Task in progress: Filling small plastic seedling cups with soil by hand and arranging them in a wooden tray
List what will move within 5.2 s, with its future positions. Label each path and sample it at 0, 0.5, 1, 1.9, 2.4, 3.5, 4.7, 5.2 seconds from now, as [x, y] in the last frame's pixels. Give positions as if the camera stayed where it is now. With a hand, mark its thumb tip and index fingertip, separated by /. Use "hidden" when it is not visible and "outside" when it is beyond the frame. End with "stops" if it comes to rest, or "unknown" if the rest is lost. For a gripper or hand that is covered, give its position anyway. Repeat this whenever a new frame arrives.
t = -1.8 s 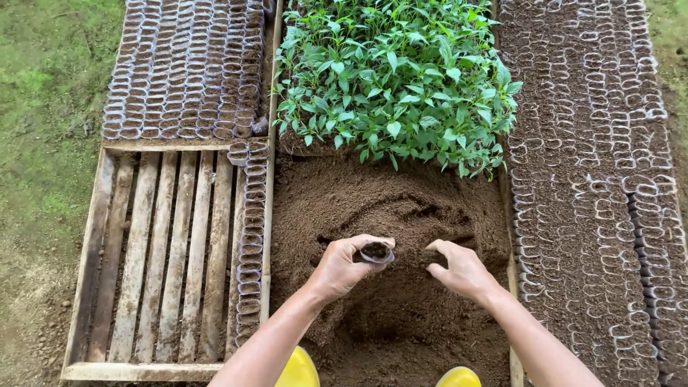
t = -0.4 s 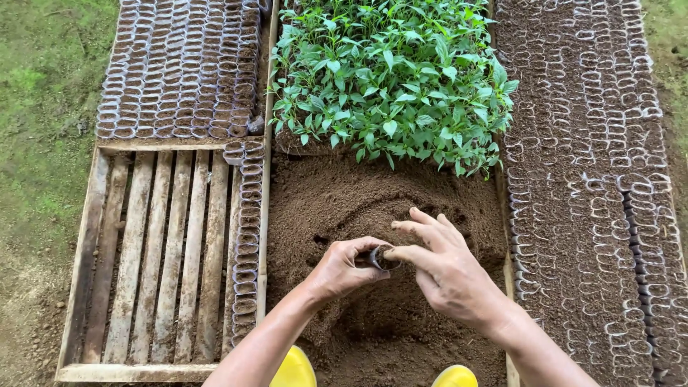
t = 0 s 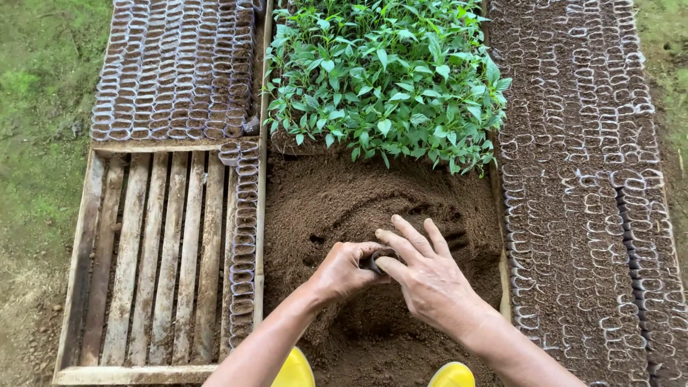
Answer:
small translucent plastic seedling cup: [381, 261] [380, 262] [379, 260] [372, 266] [372, 262] [368, 274] [379, 265] [384, 270]
handful of dark soil: hidden hidden hidden hidden hidden hidden [431, 255] [397, 260]
left hand: [389, 276]/[395, 262] [391, 279]/[396, 255] [388, 280]/[396, 254] [367, 265]/[387, 248] [364, 263]/[384, 241] [380, 297]/[390, 280] [388, 282]/[393, 256] [392, 290]/[402, 259]
right hand: [404, 274]/[379, 263] [402, 268]/[387, 262] [390, 272]/[382, 261] [408, 272]/[373, 262] [381, 289]/[381, 270] [411, 290]/[368, 269] [441, 237]/[429, 235] [411, 238]/[400, 245]

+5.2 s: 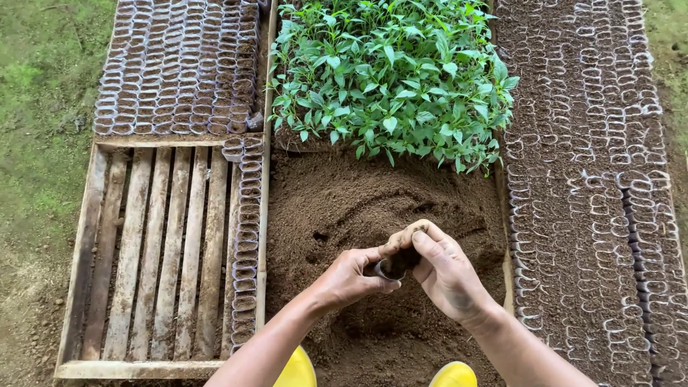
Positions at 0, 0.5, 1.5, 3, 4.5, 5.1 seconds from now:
small translucent plastic seedling cup: [388, 269] [382, 266] [374, 279] [376, 282] [386, 304] [385, 295]
left hand: [396, 289]/[406, 258] [394, 287]/[402, 255] [389, 299]/[400, 279] [392, 298]/[392, 292] [376, 318]/[389, 296] [382, 314]/[394, 288]
right hand: [416, 236]/[406, 243] [424, 277]/[381, 257] [423, 299]/[375, 270] [430, 301]/[379, 272] [416, 291]/[393, 283] [420, 293]/[379, 284]

